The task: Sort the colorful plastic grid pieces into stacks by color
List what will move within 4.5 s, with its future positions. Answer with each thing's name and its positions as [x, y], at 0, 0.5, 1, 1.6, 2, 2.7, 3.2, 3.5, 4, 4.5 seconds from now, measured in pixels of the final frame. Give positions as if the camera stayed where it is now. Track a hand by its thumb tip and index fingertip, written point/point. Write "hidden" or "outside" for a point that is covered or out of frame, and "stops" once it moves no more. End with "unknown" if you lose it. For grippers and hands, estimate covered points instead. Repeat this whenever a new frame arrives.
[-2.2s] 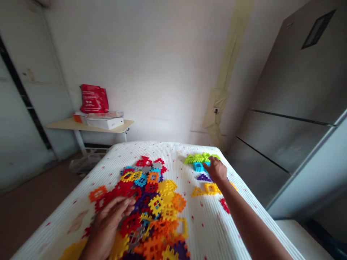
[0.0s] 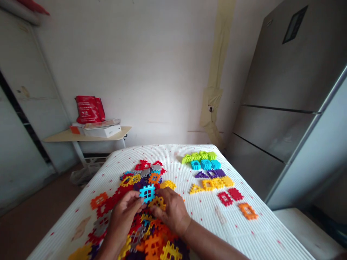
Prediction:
blue four-pane grid piece: [147, 193] [143, 196] [146, 195] [184, 166] [205, 162] [206, 163] hidden hidden hidden hidden
right hand: [153, 207]/[156, 194] [140, 212]/[146, 193] [144, 211]/[150, 191] [184, 175]/[186, 164] [207, 164]/[209, 161] [207, 165]/[209, 163] [179, 178]/[175, 175] [172, 186]/[168, 187] stops

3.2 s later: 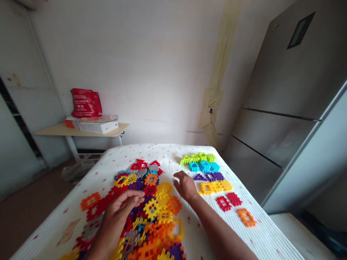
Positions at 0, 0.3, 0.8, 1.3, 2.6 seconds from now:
orange square grid piece: [151, 179] [151, 179] [153, 178] [149, 176] [140, 153]
blue square grid piece: [153, 173] [153, 173] [153, 173] [156, 176] [175, 187]
left hand: [138, 195]/[141, 195] [147, 177]/[148, 177] [158, 176]/[156, 171] [154, 176]/[152, 172] [141, 151]/[140, 149]
right hand: [176, 180]/[173, 176] [169, 188]/[165, 189] [171, 187]/[165, 186] [171, 187]/[165, 187] [177, 186]/[174, 180]

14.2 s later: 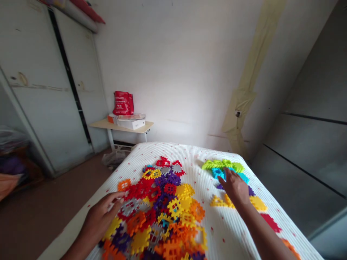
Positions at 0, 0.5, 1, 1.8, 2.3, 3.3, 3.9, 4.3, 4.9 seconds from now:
blue open-frame grid piece: hidden hidden hidden [156, 175] [151, 170] [162, 169] [165, 197] [173, 209] [223, 234]
blue open-frame grid piece: hidden hidden hidden hidden hidden [157, 174] [158, 213] [164, 230] [155, 215]
yellow open-frame grid piece: [150, 174] [150, 174] [150, 174] [160, 182] [152, 180] hidden hidden hidden hidden
left hand: [123, 197]/[125, 194] [151, 163]/[150, 161] [157, 166]/[155, 166] [156, 177]/[158, 176] [154, 166]/[154, 168] [161, 165]/[160, 167] [159, 205]/[159, 204] [164, 223]/[163, 226] [155, 207]/[153, 216]
right hand: [221, 176]/[224, 170] [197, 221]/[194, 222] [195, 224]/[193, 227] [195, 224]/[192, 227] [194, 224]/[194, 230] [193, 225]/[193, 228] [192, 219]/[188, 214] [179, 219]/[176, 206] [225, 227]/[216, 224]

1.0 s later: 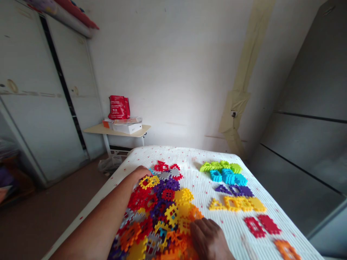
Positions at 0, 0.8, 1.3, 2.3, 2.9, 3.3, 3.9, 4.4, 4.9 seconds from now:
blue open-frame grid piece: hidden [153, 181] [147, 176] [159, 174] [162, 204] [170, 218] [223, 240] [218, 239] [223, 236]
blue open-frame grid piece: hidden hidden hidden [154, 180] [155, 222] [161, 241] [152, 224] [149, 220] [149, 220]
yellow open-frame grid piece: [147, 182] [158, 188] [149, 186] hidden hidden hidden hidden hidden hidden
left hand: [154, 171]/[152, 171] [153, 183]/[155, 182] [151, 171]/[151, 173] [158, 170]/[157, 172] [155, 213]/[155, 212] [160, 234]/[161, 237] [152, 216]/[150, 226] [147, 214]/[147, 219] [148, 214]/[147, 221]
right hand: [194, 231]/[192, 234] [194, 232]/[191, 234] [193, 232]/[193, 237] [192, 232]/[192, 236] [191, 227]/[187, 221] [176, 228]/[173, 214] [225, 233]/[216, 230] [221, 239]/[220, 226] [235, 245]/[226, 229]

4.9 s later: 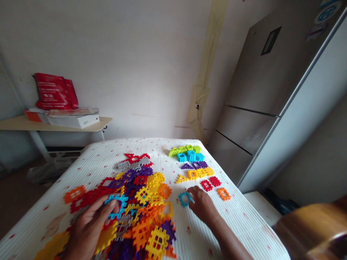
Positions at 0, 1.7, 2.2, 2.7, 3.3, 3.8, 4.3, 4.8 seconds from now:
blue open-frame grid piece: [185, 199] [180, 157] hidden hidden hidden hidden hidden hidden
blue open-frame grid piece: [116, 206] hidden [117, 204] [123, 203] [123, 201] [126, 199] [126, 199] [179, 156]
right hand: [193, 201]/[187, 193] [182, 158]/[183, 157] [155, 175]/[154, 175] [131, 199]/[126, 200] [133, 204]/[127, 197] [128, 209]/[129, 198] [128, 211]/[128, 198] [180, 158]/[181, 157]

